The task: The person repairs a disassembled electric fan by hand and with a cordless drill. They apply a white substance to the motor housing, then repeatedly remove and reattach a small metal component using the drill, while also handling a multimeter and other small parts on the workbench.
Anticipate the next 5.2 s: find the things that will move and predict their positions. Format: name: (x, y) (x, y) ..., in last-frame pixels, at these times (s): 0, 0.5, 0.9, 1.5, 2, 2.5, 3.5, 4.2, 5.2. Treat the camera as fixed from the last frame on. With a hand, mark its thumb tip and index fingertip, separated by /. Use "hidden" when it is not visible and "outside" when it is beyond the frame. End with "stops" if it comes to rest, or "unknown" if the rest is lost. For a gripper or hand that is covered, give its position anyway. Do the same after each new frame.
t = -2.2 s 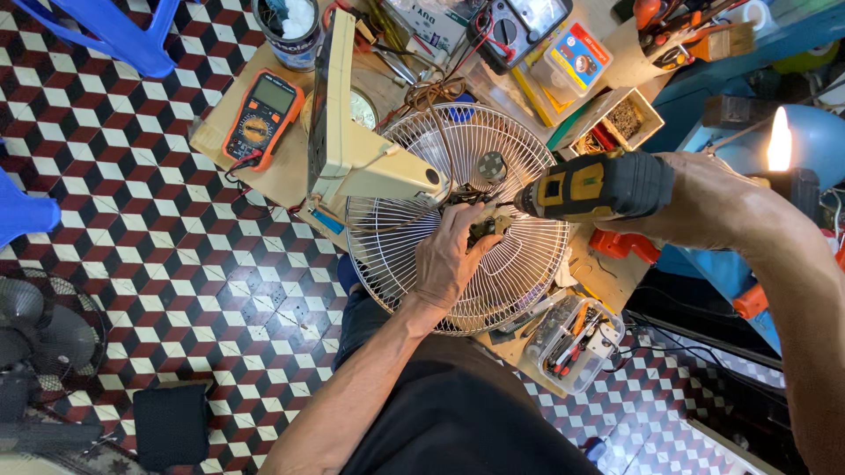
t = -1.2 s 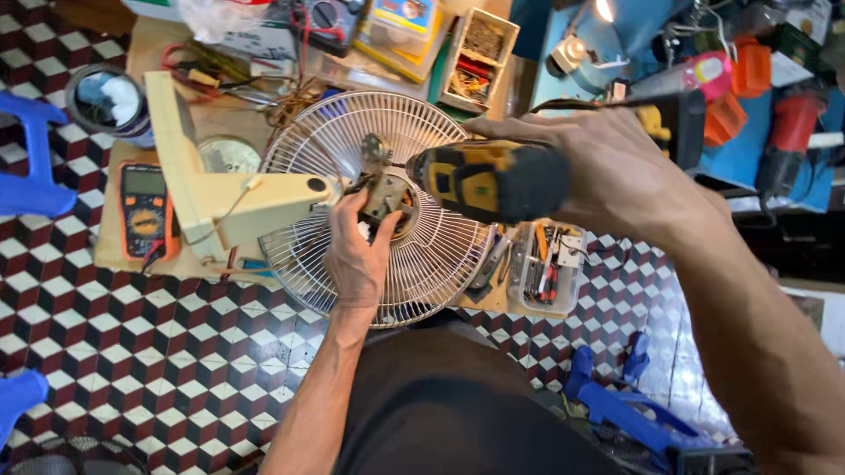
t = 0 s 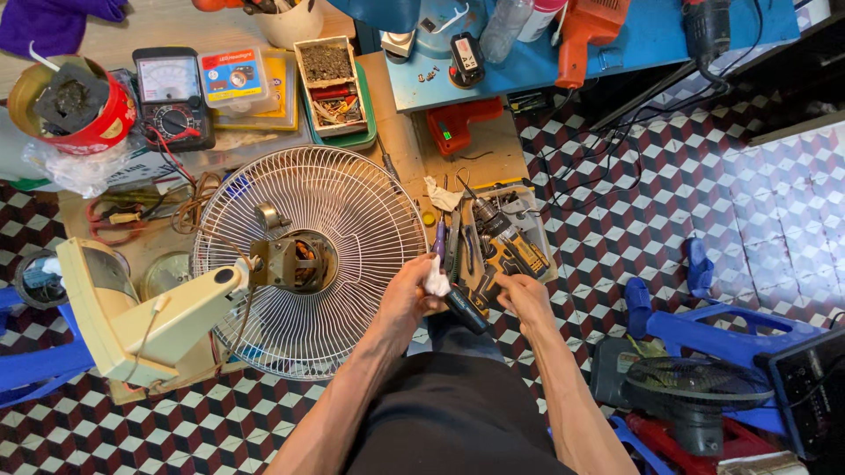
small grey motor with metal bracket: (519, 207) (519, 207) (519, 207) (519, 207) (519, 207) (509, 200) (523, 209) (514, 204) (457, 212)
small white tissue wad: (436, 280) (449, 242) (449, 242) (376, 269) (402, 274) (404, 255) (426, 261) (433, 189) (406, 193)
small white plastic crank cam: hidden hidden hidden hidden hidden hidden (504, 201) (498, 193) (437, 202)
left hand: (425, 259)/(441, 261) (440, 244)/(441, 245) (450, 252)/(445, 237) (381, 275)/(378, 283) (402, 275)/(402, 275) (406, 260)/(400, 269) (431, 256)/(433, 246) (443, 177)/(428, 167) (435, 213)/(437, 206)
right hand: (494, 270)/(496, 279) (497, 238)/(484, 240) (462, 240)/(449, 243) (531, 218)/(530, 199) (516, 226)/(506, 194) (524, 202)/(525, 177) (508, 239)/(536, 201) (496, 235)/(522, 193) (453, 246)/(465, 195)

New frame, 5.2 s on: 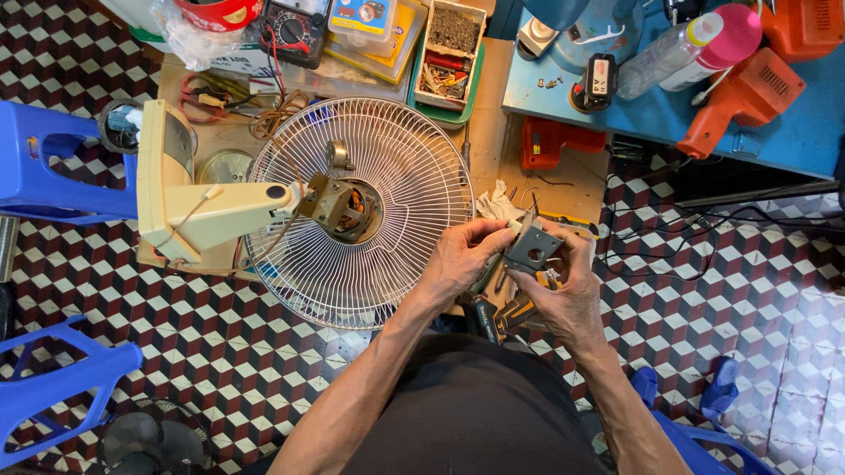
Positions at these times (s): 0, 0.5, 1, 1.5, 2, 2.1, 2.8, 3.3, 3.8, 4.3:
yellow and black cordless drill: (518, 309) (518, 309) (518, 309) (518, 309) (528, 274) (526, 274) (487, 274) (558, 383) (327, 340) (183, 352)
small grey motor with metal bracket: (531, 247) (531, 244) (516, 232) (474, 221) (458, 208) (456, 207) (450, 229) (429, 265) (397, 256) (407, 275)
small white plastic crank cam: (514, 227) (513, 227) (497, 219) (453, 205) (441, 200) (446, 200) hidden hidden (392, 244) (400, 253)
left hand: (507, 236)/(510, 229) (496, 231)/(508, 230) (494, 234)/(494, 214) (458, 223)/(460, 199) (447, 220)/(454, 190) (451, 222)/(447, 189) (418, 220)/(444, 202) (402, 256)/(441, 249) (369, 262)/(411, 239) (385, 263)/(420, 254)
right hand: (511, 277)/(546, 232) (506, 274)/(542, 229) (490, 264)/(530, 216) (561, 314)/(558, 318) (513, 289)/(515, 306) (514, 287)/(517, 307) (505, 303)/(511, 275) (678, 343)/(681, 332) (550, 359)/(557, 332) (492, 364)/(512, 340)

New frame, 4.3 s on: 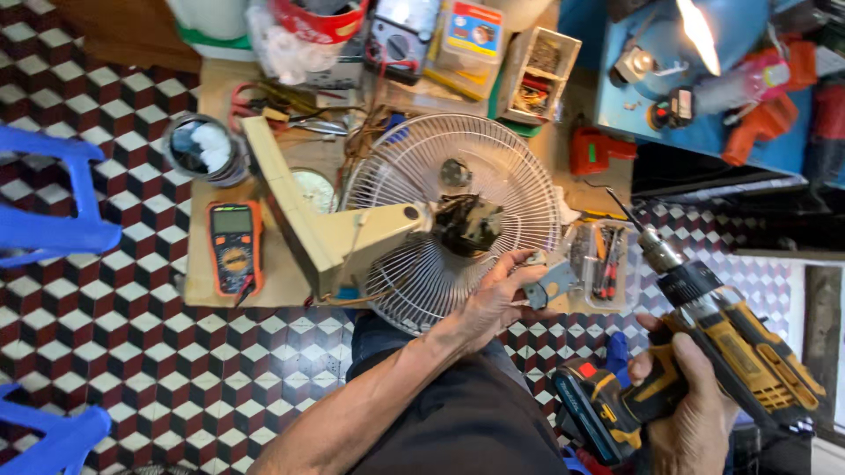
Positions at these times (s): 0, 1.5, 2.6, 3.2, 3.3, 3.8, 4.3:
yellow and black cordless drill: (716, 354) (693, 256) (827, 203) (819, 202) (819, 201) (803, 211) (834, 193)
small grey motor with metal bracket: (549, 277) (550, 234) (563, 225) (565, 226) (563, 228) (560, 229) (560, 218)
small white plastic crank cam: (536, 259) (535, 225) (552, 214) (557, 214) (554, 215) (552, 215) (556, 207)
left hand: (539, 268)/(542, 257) (544, 231)/(532, 222) (553, 218)/(546, 211) (557, 218)/(552, 213) (553, 215)/(552, 213) (552, 216)/(549, 212) (556, 209)/(553, 205)
right hand: (684, 339)/(676, 319) (612, 301)/(592, 293) (669, 293)/(658, 283) (657, 294)/(644, 282) (657, 293)/(644, 282) (649, 297)/(635, 285) (654, 287)/(640, 273)

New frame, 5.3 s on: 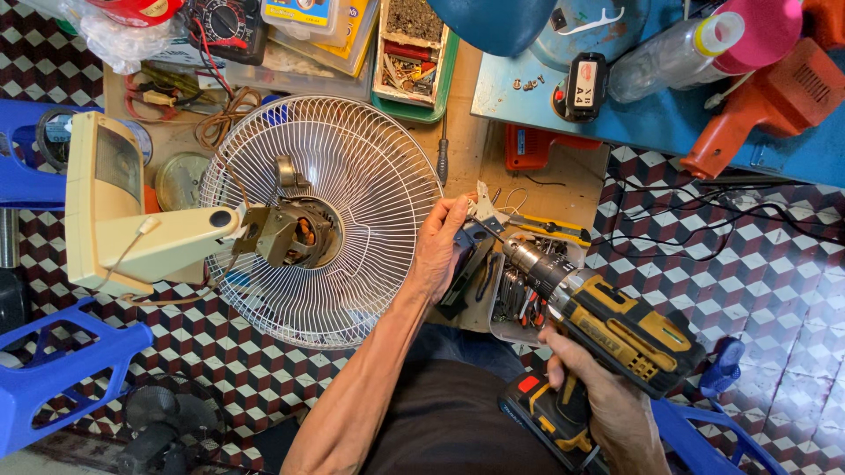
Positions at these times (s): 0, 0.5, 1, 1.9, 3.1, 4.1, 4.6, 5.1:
yellow and black cordless drill: (609, 332) (617, 338) (613, 345) (607, 341) (516, 304) stops
small grey motor with metal bracket: (475, 230) (480, 231) (482, 228) (481, 230) (487, 229) (502, 126) (531, 224) (502, 205)
small white plastic crank cam: (470, 207) (474, 209) (474, 209) (474, 206) hidden hidden hidden (490, 197)
left hand: (459, 202)/(476, 203) (463, 204)/(479, 205) (463, 206)/(478, 206) (461, 204)/(476, 213) (476, 193)/(495, 201) (493, 120)/(492, 104) (529, 240)/(522, 216) (494, 208)/(485, 192)
right hand: (561, 338)/(557, 329) (568, 338)/(565, 332) (562, 344)/(563, 333) (561, 340)/(557, 327) (488, 224)/(497, 203) (557, 212)/(548, 200) (584, 182)/(576, 183) (537, 160)/(533, 164)

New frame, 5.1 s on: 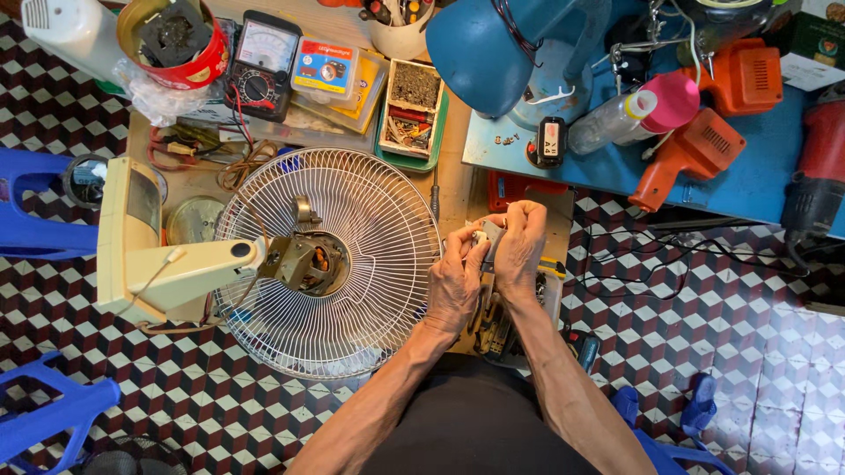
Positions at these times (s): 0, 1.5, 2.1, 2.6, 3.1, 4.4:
small grey motor with metal bracket: (488, 243) (507, 254) (501, 259) (502, 256) (502, 256) (477, 301)
small white plastic crank cam: (478, 236) hidden hidden hidden hidden (440, 242)
left hand: (482, 244)/(474, 231) (490, 274)/(491, 265) (492, 271)/(493, 263) (493, 269)/(495, 262) (495, 270)/(494, 263) (437, 246)/(440, 228)
right hand: (515, 206)/(512, 209) (531, 208)/(525, 213) (526, 206)/(523, 211) (521, 207)/(515, 211) (523, 207)/(519, 210) (477, 245)/(473, 243)

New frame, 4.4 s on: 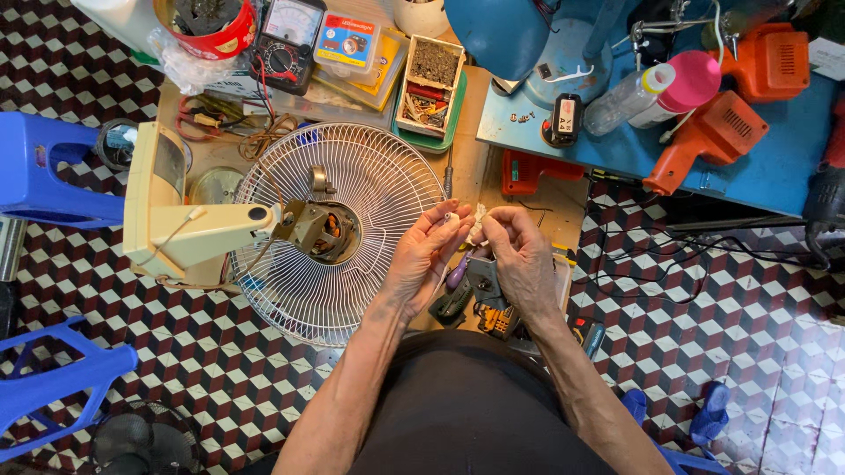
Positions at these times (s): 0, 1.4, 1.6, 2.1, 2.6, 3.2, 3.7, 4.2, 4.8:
small grey motor with metal bracket: (485, 278) (471, 272) (471, 272) (479, 279) (479, 286) (487, 294) (490, 295) (492, 299) (496, 302)
small white plastic crank cam: (452, 219) (460, 218) (461, 216) (459, 222) (456, 227) (463, 230) (470, 231) (469, 231) hidden
left hand: (448, 222)/(453, 206) (448, 223)/(455, 209) (451, 222)/(458, 209) (456, 228)/(457, 217) (453, 234)/(459, 219) (458, 238)/(463, 220) (465, 240)/(470, 221) (465, 240)/(468, 222) (480, 251)/(489, 233)
right hand: (488, 223)/(484, 221) (470, 222)/(467, 219) (472, 222)/(470, 218) (473, 224)/(470, 228) (469, 219)/(466, 246) (480, 225)/(473, 243) (484, 221)/(477, 256) (485, 228)/(477, 262) (498, 237)/(476, 253)

